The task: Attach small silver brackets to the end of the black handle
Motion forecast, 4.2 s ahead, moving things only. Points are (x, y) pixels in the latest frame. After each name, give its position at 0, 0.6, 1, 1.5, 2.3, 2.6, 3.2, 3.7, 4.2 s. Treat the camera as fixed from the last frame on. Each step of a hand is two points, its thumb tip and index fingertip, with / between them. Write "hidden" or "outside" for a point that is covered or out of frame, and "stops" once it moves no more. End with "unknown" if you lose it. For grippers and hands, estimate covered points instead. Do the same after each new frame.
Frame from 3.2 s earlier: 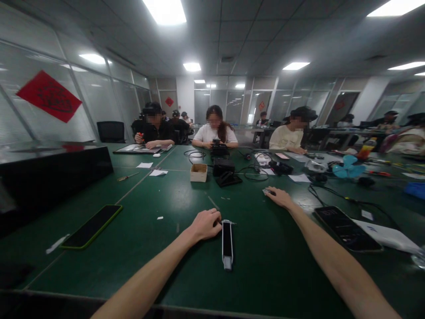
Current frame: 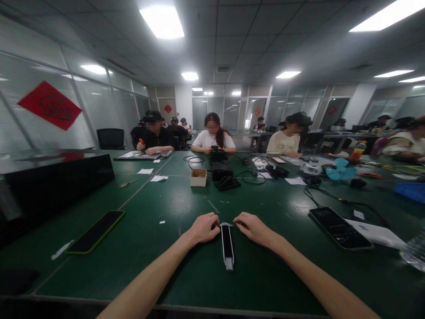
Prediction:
small silver brackets: (241, 225) (241, 225) (241, 225) (241, 225) (253, 210) (263, 217) hidden hidden (269, 219)
right hand: (237, 226)/(233, 226) (235, 227)/(232, 227) (231, 227)/(228, 226) (247, 217)/(245, 216) (257, 208)/(255, 209) (268, 213)/(267, 216) (256, 220)/(255, 221) (258, 222)/(259, 224) (241, 226)/(241, 225)

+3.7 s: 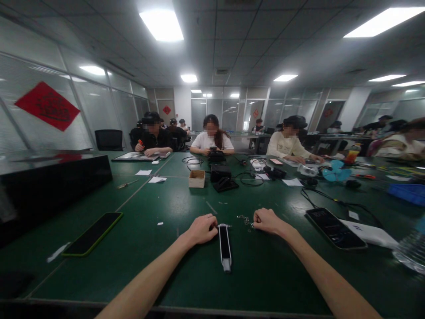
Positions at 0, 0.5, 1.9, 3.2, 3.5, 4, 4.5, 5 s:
left hand: (214, 229)/(216, 229) (215, 228)/(216, 229) (215, 229)/(216, 229) (215, 229)/(217, 229) (215, 229)/(216, 229) (215, 229)/(217, 229) (216, 228)/(216, 229) (223, 228)/(224, 226)
right hand: (255, 223)/(256, 225) (239, 226)/(239, 226) (230, 229)/(229, 227) (235, 223)/(234, 221) (249, 222)/(247, 223) (251, 231)/(251, 231) (244, 225)/(244, 226) (230, 226)/(228, 227)

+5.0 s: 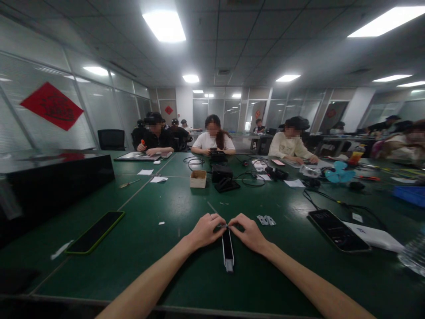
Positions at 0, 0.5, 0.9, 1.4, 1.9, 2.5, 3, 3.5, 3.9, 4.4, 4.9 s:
left hand: (224, 228)/(225, 227) (223, 228)/(223, 227) (217, 224)/(218, 224) (215, 227)/(215, 227) (216, 228)/(214, 228) (217, 229)/(217, 227) stops
right hand: (231, 226)/(229, 227) (231, 227)/(229, 229) (233, 225)/(231, 224) (234, 229)/(232, 229) (234, 229)/(233, 230) (235, 229)/(233, 230) (235, 229)/(233, 229) (235, 229)/(233, 230) (235, 229)/(233, 230) (236, 228)/(234, 226) (253, 218)/(251, 219)

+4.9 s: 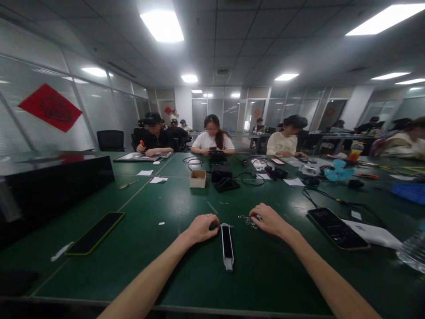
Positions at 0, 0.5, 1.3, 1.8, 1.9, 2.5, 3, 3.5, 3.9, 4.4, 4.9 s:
right hand: (253, 217)/(251, 219) (254, 222)/(254, 224) (249, 224)/(249, 225) (229, 227)/(229, 226) (229, 227)/(229, 226) (233, 224)/(231, 224) (235, 228)/(234, 228) (235, 228)/(234, 228) (236, 227)/(234, 227) (253, 215)/(252, 216) (253, 221)/(253, 223)

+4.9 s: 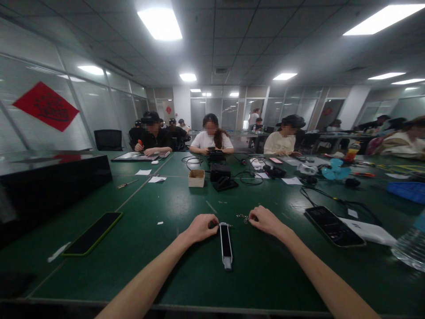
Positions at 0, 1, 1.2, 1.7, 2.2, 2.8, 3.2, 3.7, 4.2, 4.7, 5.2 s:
right hand: (251, 220)/(251, 222) (233, 225)/(231, 226) (230, 227)/(229, 227) (229, 226)/(229, 225) (233, 223)/(232, 222) (233, 227)/(232, 227) (233, 227)/(232, 227) (239, 219)/(237, 219) (248, 216)/(246, 216) (249, 218)/(249, 220) (249, 220)/(251, 222)

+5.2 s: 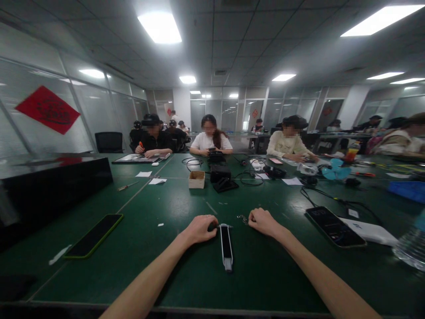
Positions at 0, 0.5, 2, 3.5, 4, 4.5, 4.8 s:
right hand: (250, 221)/(251, 223) (248, 220)/(248, 221) (235, 227)/(234, 227) (242, 216)/(241, 218) (247, 219)/(244, 219) (248, 219)/(248, 220) (249, 220)/(248, 221)

